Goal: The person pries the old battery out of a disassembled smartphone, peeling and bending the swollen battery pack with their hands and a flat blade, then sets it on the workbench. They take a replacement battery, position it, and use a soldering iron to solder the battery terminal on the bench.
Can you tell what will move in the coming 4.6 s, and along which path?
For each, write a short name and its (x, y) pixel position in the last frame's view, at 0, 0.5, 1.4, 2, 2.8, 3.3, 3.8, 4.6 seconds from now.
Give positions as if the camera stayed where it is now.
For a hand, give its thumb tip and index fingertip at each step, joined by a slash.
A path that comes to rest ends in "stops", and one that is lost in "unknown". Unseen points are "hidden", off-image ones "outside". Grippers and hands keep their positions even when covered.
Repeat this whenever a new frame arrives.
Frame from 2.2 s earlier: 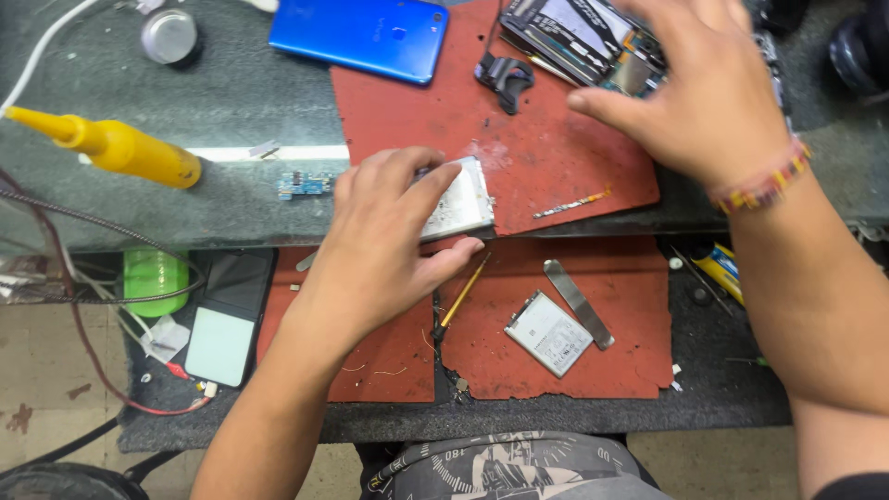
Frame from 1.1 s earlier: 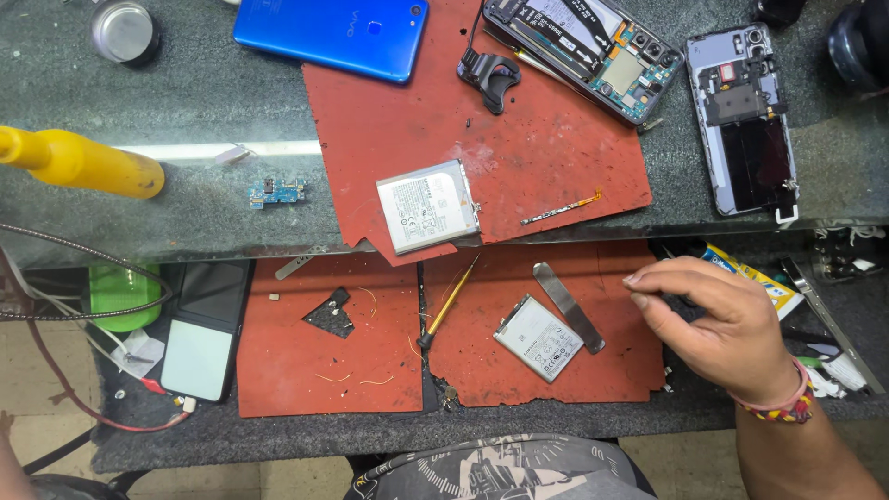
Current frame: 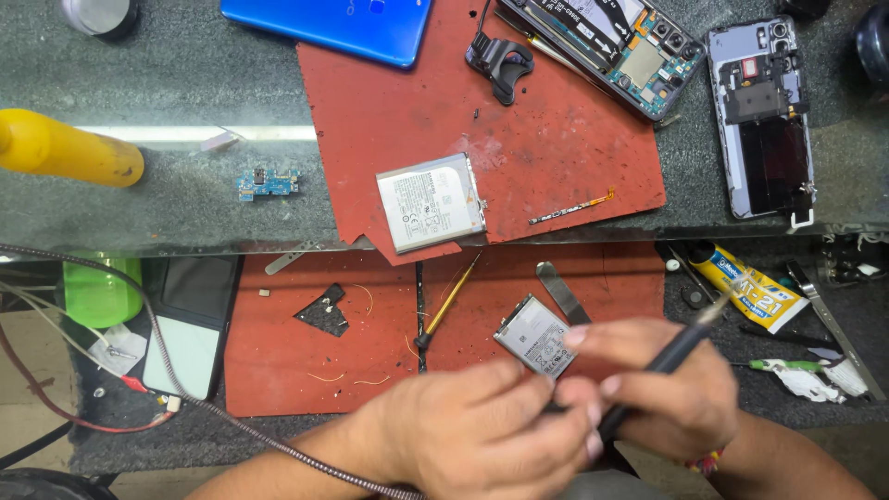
large silver phone battery: (431, 203) (434, 206) (406, 206) (398, 203) stops
black soldering iron: (650, 375) (773, 350) (728, 321) (785, 296) (785, 301) (769, 285) (755, 283) (742, 297)
left hand: (546, 437)/(577, 423) (465, 259)/(442, 203) (432, 261)/(416, 210) (410, 347)/(399, 321) unknown
right hand: (572, 401)/(613, 374) (736, 384)/(763, 326) (704, 349)/(716, 288) (764, 347)/(763, 279) (759, 351)/(759, 284) (729, 342)/(735, 288) (719, 331)/(726, 281) (691, 339)/(717, 291)

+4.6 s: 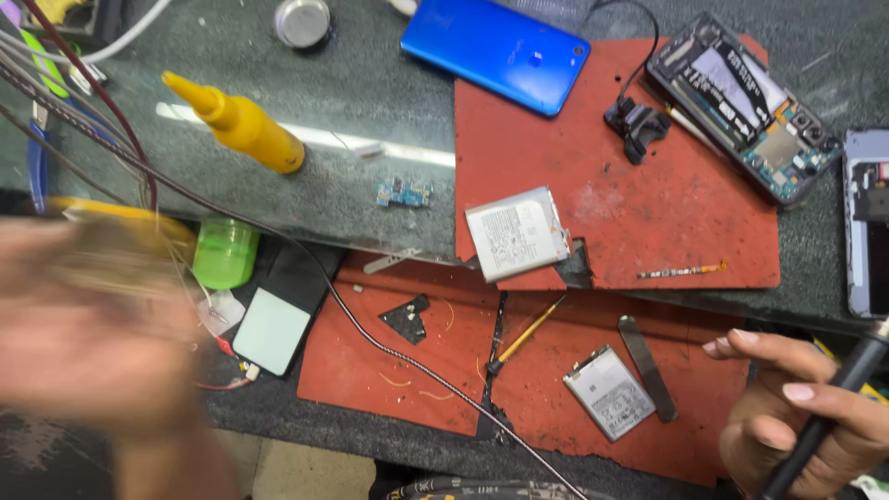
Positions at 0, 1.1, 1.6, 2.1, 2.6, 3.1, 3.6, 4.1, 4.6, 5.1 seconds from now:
large silver phone battery: (517, 233) (517, 233) (517, 233) (517, 233) (517, 233) (526, 260) (532, 264) (534, 262) (553, 259) (562, 251)
black soldering iron: (836, 399) (707, 410) (694, 408) (730, 378) (775, 404) (763, 371) (686, 314) (681, 347) (753, 338) (772, 377)
small round yellow tin: hidden (616, 381) (621, 368) (586, 366) (558, 347) stops
right hand: (770, 431)/(805, 386) (590, 410)/(664, 405) (583, 397)/(650, 408) (621, 406)/(701, 389) (646, 390)/(735, 399) (633, 328)/(708, 353) (582, 279)/(632, 293) (587, 289)/(625, 323) (648, 319)/(704, 320) (711, 352)/(730, 340)

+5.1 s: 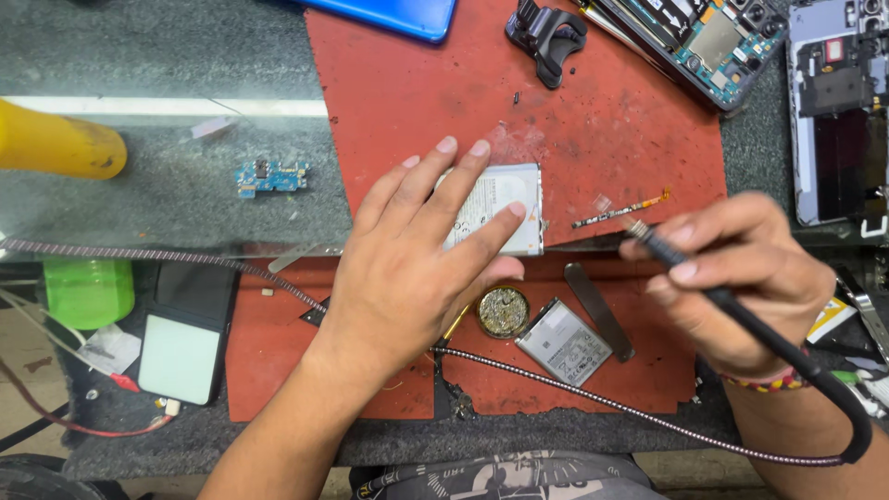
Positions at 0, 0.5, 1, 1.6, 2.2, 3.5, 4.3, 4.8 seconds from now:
black soldering iron: (722, 299) (677, 333) (674, 337) (673, 336) (672, 334) stops
left hand: (522, 272)/(515, 209) (520, 291)/(520, 222) stops
right hand: (661, 283)/(679, 267) (614, 324)/(636, 312) (612, 334)/(632, 323) (611, 334)/(633, 324) (612, 334)/(634, 323) (602, 328)/(634, 324) (603, 321)/(633, 320) (608, 321)/(635, 320)

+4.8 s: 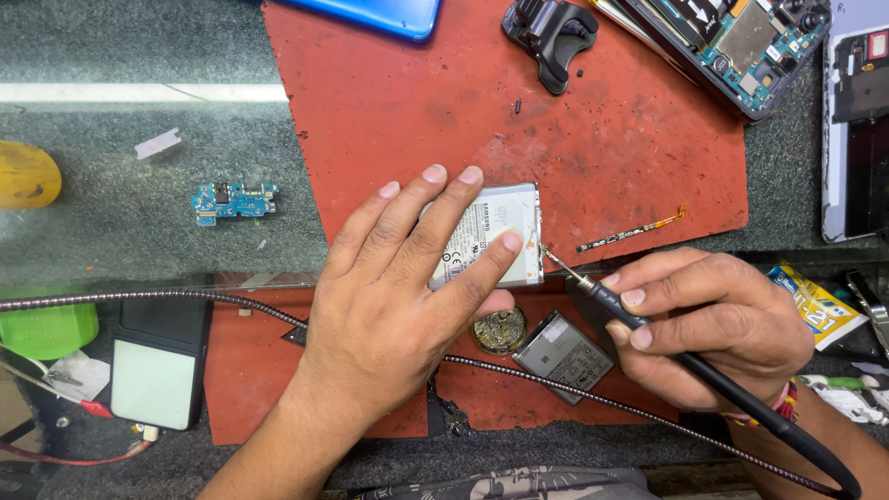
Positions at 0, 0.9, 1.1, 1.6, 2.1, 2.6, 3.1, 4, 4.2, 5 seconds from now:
large silver phone battery: (481, 237) (479, 240) (476, 245) (456, 288) (465, 276) (470, 283) (461, 290) (461, 289) (459, 289) (434, 259)
black soldering iron: (671, 350) (684, 347) (674, 348) (716, 336) (648, 346) (651, 342) (646, 340) (646, 338) (641, 337) (602, 372)
left hand: (515, 305)/(515, 235) (513, 308)/(516, 235) (507, 320)/(507, 245) (456, 261)/(438, 253) (479, 218)/(450, 227) (491, 223)/(455, 228) (490, 240)/(478, 225) (495, 239)/(481, 229) (494, 236)/(480, 227) (459, 216)/(436, 198)
right hand: (610, 332)/(640, 334) (630, 326)/(659, 320) (618, 329)/(648, 324) (657, 324)/(691, 313) (585, 326)/(610, 318) (591, 324)/(617, 312) (588, 330)/(609, 312) (587, 327)/(607, 311) (585, 326)/(606, 312) (558, 407)/(581, 370)

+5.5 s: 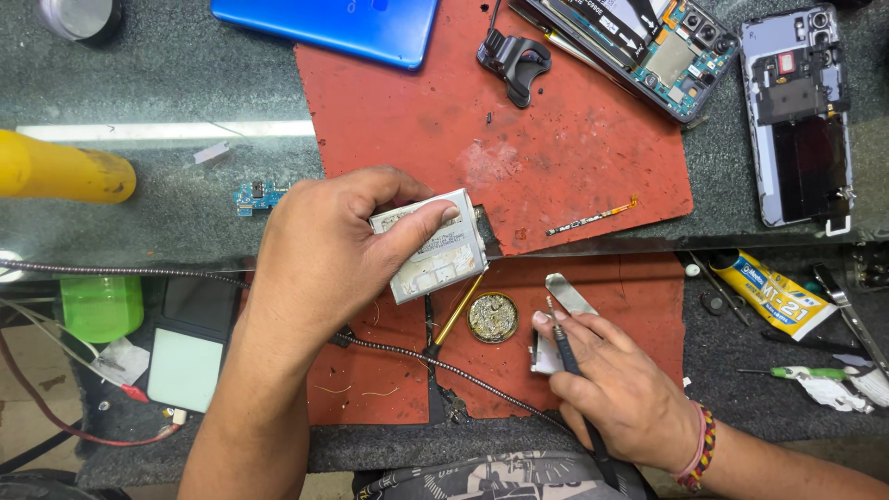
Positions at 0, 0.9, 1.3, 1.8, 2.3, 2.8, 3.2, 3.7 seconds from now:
large silver phone battery: (429, 246) (447, 237) stops
black soldering iron: (579, 386) (669, 254) (628, 239) (602, 284) (592, 277) (617, 291) (625, 279) (634, 263)
thin circuit strip with orange flex connector: (593, 218) (585, 231) (561, 220) (531, 205) (540, 202) (526, 206) stops
left hand: (444, 208)/(425, 200) (473, 288)/(454, 177) (461, 289)/(460, 183) (462, 290)/(461, 181) (464, 295)/(462, 181) (462, 297)/(460, 183) (472, 299)/(462, 183) (473, 302)/(452, 189)
right hand: (558, 404)/(561, 377) (613, 247)/(651, 241) (609, 240)/(594, 232) (521, 271)/(577, 268) (520, 272)/(570, 276) (559, 278)/(584, 277) (566, 266)/(593, 269) (571, 248)/(605, 252)

